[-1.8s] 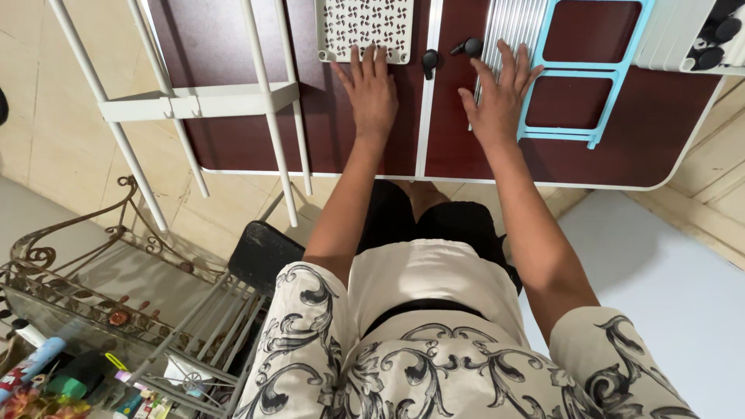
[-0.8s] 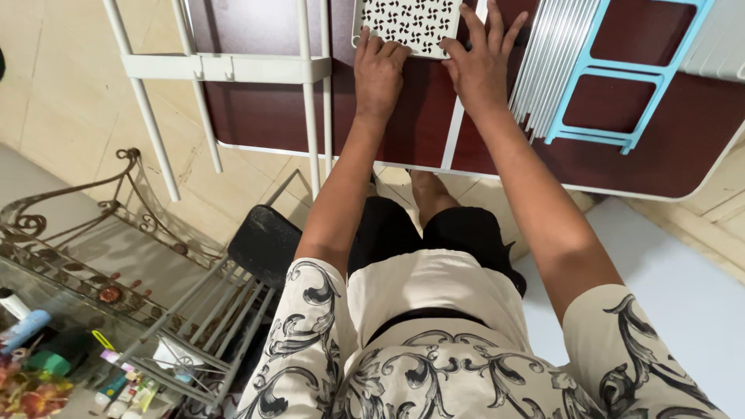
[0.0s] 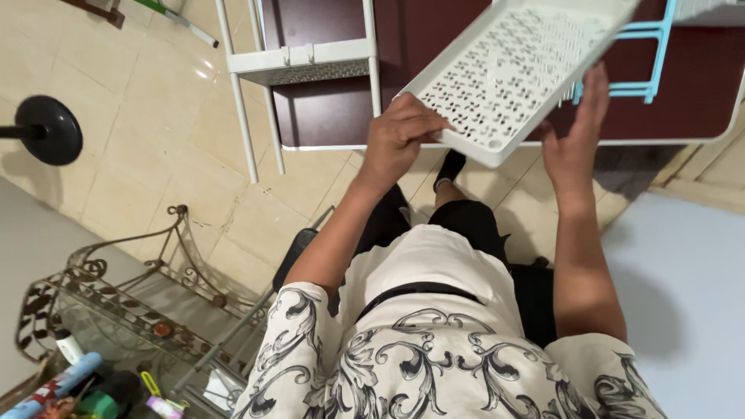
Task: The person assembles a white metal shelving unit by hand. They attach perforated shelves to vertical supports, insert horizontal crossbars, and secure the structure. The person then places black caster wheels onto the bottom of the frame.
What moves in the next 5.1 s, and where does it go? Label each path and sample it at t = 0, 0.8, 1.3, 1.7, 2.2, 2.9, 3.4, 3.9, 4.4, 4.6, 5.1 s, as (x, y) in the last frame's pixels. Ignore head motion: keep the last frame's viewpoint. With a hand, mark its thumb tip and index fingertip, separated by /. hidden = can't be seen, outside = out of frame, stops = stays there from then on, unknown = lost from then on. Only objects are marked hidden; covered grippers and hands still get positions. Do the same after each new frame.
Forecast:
white perforated plastic tray: (512, 68) (467, 198) (421, 224) (381, 215) (369, 214) (366, 218) (364, 217) (365, 212) stops
left hand: (425, 132)/(447, 122) (365, 207)/(375, 195) (364, 240)/(330, 214) (333, 226)/(300, 201) (315, 222)/(298, 192) (310, 224)/(299, 198) stops
right hand: (535, 115)/(590, 70) (523, 193)/(543, 171) (480, 215)/(486, 191) (439, 219)/(445, 197) (425, 228)/(436, 211) (425, 231)/(432, 212) (425, 228)/(439, 206) (425, 222)/(436, 203) (423, 216)/(433, 198) (424, 214)/(433, 199) (422, 215)/(434, 193)

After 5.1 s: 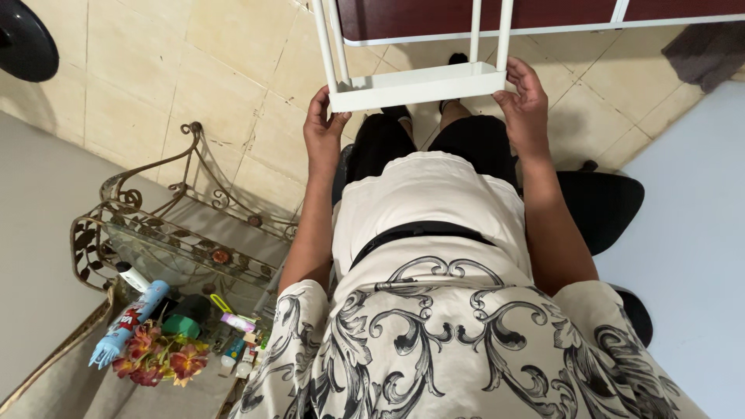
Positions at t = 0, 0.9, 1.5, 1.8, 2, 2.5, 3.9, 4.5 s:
white perforated plastic tray: (417, 88) (433, 84) (439, 86) (441, 87) (443, 89) (440, 91) (405, 104) (402, 105)
white shelf frame with four poles: (505, 29) (505, 29) (505, 29) (505, 29) (505, 29) (505, 29) (494, 30) (490, 34)
left hand: (348, 112)/(332, 86) (361, 109)/(354, 83) (365, 111)/(363, 82) (367, 109)/(364, 84) (370, 109)/(369, 85) (381, 104)/(380, 72) (444, 119)/(445, 98) (460, 119)/(442, 96)
right hand: (491, 89)/(508, 56) (506, 88)/(512, 57) (512, 91)/(518, 59) (514, 98)/(520, 65) (517, 103)/(523, 62) (504, 104)/(508, 69) (484, 51)/(477, 50) (481, 56)/(472, 58)

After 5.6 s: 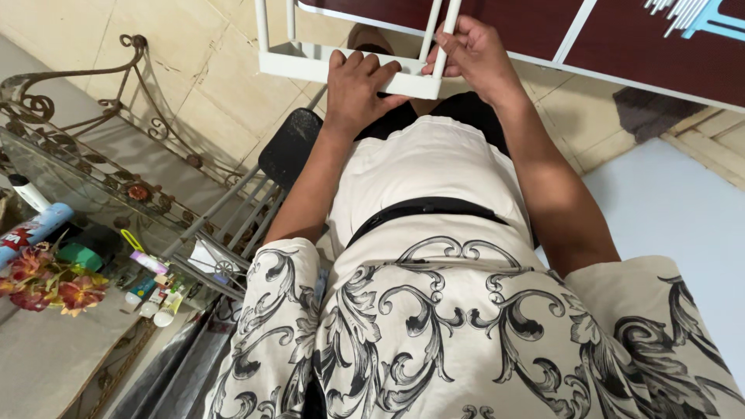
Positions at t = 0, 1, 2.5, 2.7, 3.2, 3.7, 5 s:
white perforated plastic tray: (349, 70) (362, 69) (361, 98) (354, 96) (349, 95) (348, 89) (401, 54)
white shelf frame with four poles: (452, 16) (451, 1) (253, 16) (242, 15) (232, 3) outside outside
left hand: (410, 100)/(394, 69) (304, 81)/(290, 48) (287, 100)/(274, 71) (279, 98)/(267, 70) (272, 98)/(260, 70) (243, 60)/(245, 39) (350, 27)/(353, 7)
right hand: (440, 37)/(434, 34) (448, 22)/(437, 18) (273, 35)/(280, 42) (265, 38)/(271, 45) (257, 36)/(265, 44) (256, 38)/(258, 36) outside

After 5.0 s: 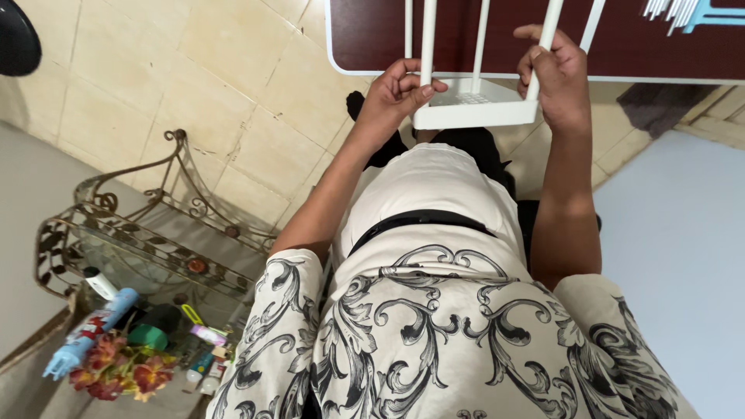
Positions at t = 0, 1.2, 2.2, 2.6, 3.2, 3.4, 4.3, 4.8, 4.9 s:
white perforated plastic tray: (475, 105) (506, 116) (492, 118) (490, 114) (495, 112) (495, 110) (499, 113) (485, 103) (478, 98)
white shelf frame with four poles: (483, 29) (487, 19) (467, 29) (458, 26) (463, 28) (463, 21) (497, 3) outside outside
left hand: (432, 87)/(432, 71) (459, 142)/(462, 110) (444, 143)/(447, 115) (445, 145)/(442, 114) (442, 139)/(444, 113) (441, 138)/(442, 111) (413, 93)/(410, 66) (381, 65)/(395, 74) (375, 61)/(386, 69)
right hand: (535, 50)/(519, 32) (480, 30)/(481, 19) (455, 44)/(452, 38) (447, 41)/(447, 42) (452, 38)/(450, 41) (451, 39)/(448, 40) (480, 25)/(480, 30) outside outside

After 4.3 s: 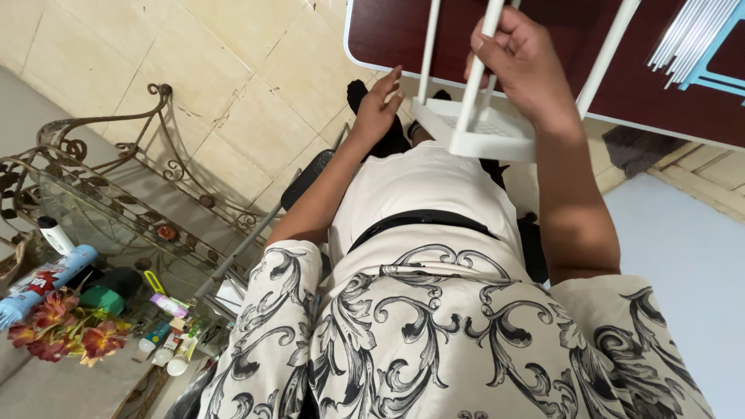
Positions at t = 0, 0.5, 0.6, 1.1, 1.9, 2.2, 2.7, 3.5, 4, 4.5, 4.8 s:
white perforated plastic tray: (483, 128) (472, 116) (465, 110) (460, 30) (430, 47) (440, 57) (457, 71) (486, 77) stops
white shelf frame with four poles: (494, 16) outside outside outside outside outside outside outside outside outside outside
left hand: (403, 95)/(404, 67) (373, 62)/(386, 73) (367, 57)/(377, 67) outside outside (361, 12)/(363, 8) (392, 40)/(387, 30) (431, 43)/(424, 30) (424, 73)/(418, 41) (423, 85)/(425, 68) (427, 88)/(430, 71)
right hand: (474, 36)/(474, 41) (569, 1)/outside outside outside outside outside (559, 3)/(550, 7) outside outside outside outside

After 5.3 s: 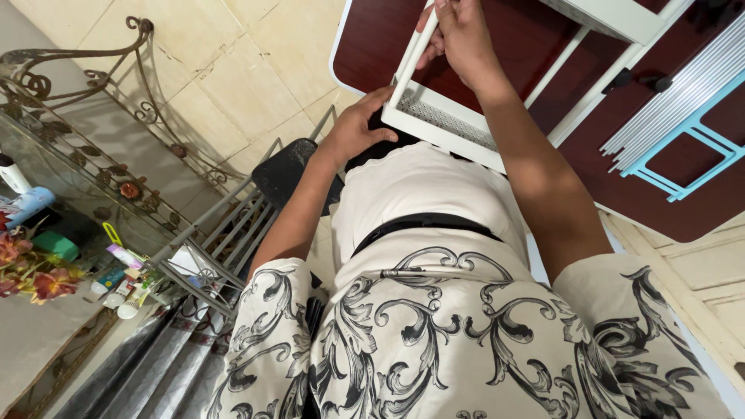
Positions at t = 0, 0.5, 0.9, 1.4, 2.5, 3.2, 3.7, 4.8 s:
white perforated plastic tray: (452, 125) (450, 126) (449, 129) (448, 130) (450, 128) (423, 120) (466, 47) outside
white shelf frame with four poles: (594, 12) (595, 15) (589, 23) (585, 23) outside outside outside outside
left hand: (397, 133)/(396, 88) (390, 121)/(393, 84) (386, 123)/(390, 92) (381, 121)/(388, 94) (381, 85)/(380, 48) outside outside outside
right hand: outside/(428, 15) (439, 0)/(427, 17) (437, 6)/(429, 18) (435, 6)/(426, 21) outside outside outside outside

